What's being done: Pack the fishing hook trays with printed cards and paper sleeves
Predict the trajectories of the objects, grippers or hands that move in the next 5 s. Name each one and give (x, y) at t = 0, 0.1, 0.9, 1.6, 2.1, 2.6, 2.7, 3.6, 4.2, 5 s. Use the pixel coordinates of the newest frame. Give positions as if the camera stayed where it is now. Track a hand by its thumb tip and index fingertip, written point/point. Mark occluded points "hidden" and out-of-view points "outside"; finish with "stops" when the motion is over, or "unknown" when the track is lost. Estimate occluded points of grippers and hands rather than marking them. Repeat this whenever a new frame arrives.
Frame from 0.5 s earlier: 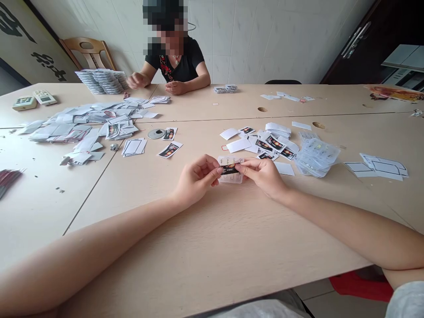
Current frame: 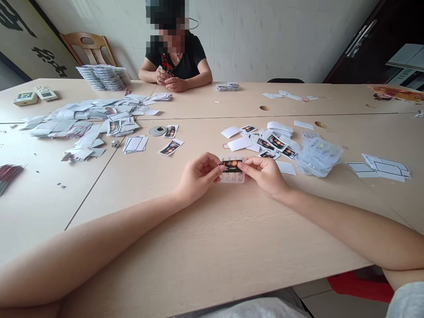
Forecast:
right hand: (239, 165)/(238, 172) (239, 165)/(238, 172) (239, 164)/(244, 176) (239, 165)/(250, 177) (239, 164)/(248, 176) (239, 164)/(250, 176) (239, 164)/(250, 176) (239, 164)/(250, 175) (240, 165)/(250, 176) (239, 164)/(257, 176)

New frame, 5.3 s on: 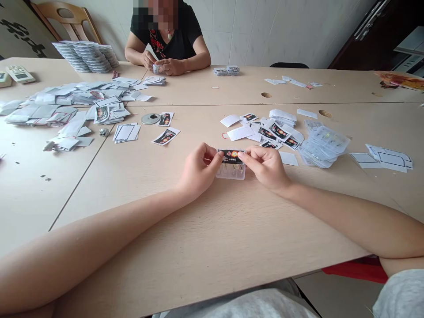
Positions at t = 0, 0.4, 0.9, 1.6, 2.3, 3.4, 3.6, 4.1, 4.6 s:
clear plastic hook tray: (231, 167) (231, 170) (237, 173) (236, 172) (240, 186) (231, 166) (213, 154) (212, 142) (204, 85)
black printed label: (231, 157) (231, 160) (236, 164) (235, 163) (239, 178) (232, 158) (212, 147) (213, 138) (205, 83)
left hand: (224, 153)/(217, 161) (225, 155)/(221, 156) (232, 161)/(233, 169) (233, 168)/(235, 162) (236, 181)/(232, 162) (225, 152)/(221, 152) (210, 147)/(203, 141) (224, 165)/(220, 157) (212, 148)/(207, 139)
right hand: (240, 155)/(262, 168) (242, 157)/(264, 167) (243, 157)/(263, 168) (237, 164)/(230, 156) (232, 166)/(234, 170) (247, 145)/(229, 150) (247, 146)/(235, 145) (243, 151)/(231, 154) (239, 158)/(230, 161)

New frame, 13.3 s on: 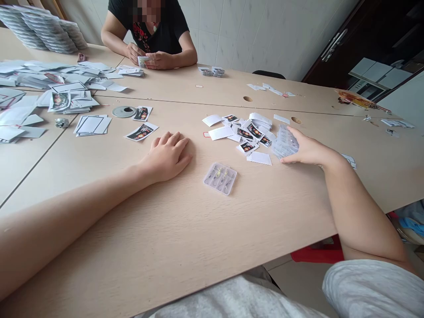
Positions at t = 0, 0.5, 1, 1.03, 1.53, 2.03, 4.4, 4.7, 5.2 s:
clear plastic hook tray: (286, 141) (290, 138) (293, 137) (294, 137) (349, 132) (367, 175) hidden hidden hidden
right hand: (281, 159)/(289, 126) (281, 151)/(295, 127) (284, 147)/(295, 135) (285, 148)/(295, 135) (338, 140)/(348, 140) (376, 174)/(378, 172) unknown

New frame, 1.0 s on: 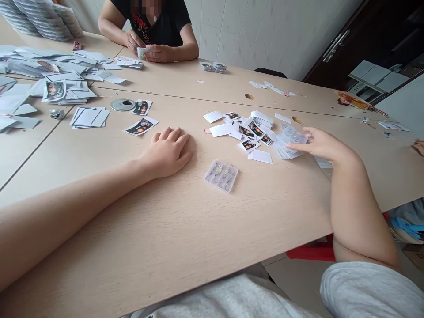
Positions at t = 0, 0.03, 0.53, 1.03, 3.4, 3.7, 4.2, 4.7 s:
clear plastic hook tray: (295, 136) (295, 136) (348, 133) (363, 175) hidden hidden hidden hidden
black printed label: hidden hidden hidden hidden hidden hidden (277, 126) (224, 119)
white label backing paper: hidden hidden hidden hidden hidden hidden (277, 126) (224, 119)
left hand: (192, 151)/(190, 140) (192, 150)/(190, 140) (191, 151)/(190, 140) (191, 152)/(191, 141) (191, 152)/(189, 140) (191, 152)/(189, 140) (191, 152)/(189, 140) (192, 142)/(190, 133)
right hand: (284, 146)/(295, 134) (285, 147)/(296, 135) (337, 141)/(347, 141) (371, 174)/(374, 173) unknown

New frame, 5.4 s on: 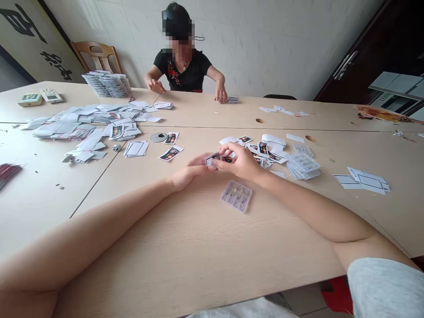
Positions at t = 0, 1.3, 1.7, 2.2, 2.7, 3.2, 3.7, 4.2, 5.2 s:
black printed label: (221, 158) (225, 148) (228, 148) (227, 151) (227, 152) (227, 150) (226, 152) (227, 154) (217, 172)
white label backing paper: (216, 161) (203, 159) (200, 158) (145, 136) (141, 141) (136, 146) (132, 146) (136, 150) (136, 150)
left hand: (214, 168)/(223, 157) (203, 152)/(216, 155) (200, 150)/(209, 153) (148, 132)/(142, 132) unknown
right hand: (214, 163)/(222, 157) (228, 147)/(229, 151) (233, 146)/(226, 154) (231, 150)/(232, 161) (230, 151)/(232, 161) (230, 151)/(228, 152) (231, 151)/(226, 151) (231, 151)/(231, 158) (223, 181)/(208, 168)

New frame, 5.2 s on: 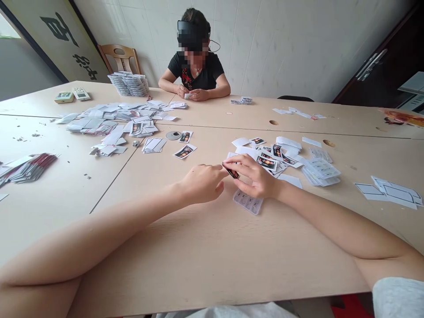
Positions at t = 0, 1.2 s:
right hand: (237, 180)/(224, 165) (238, 161)/(247, 179)

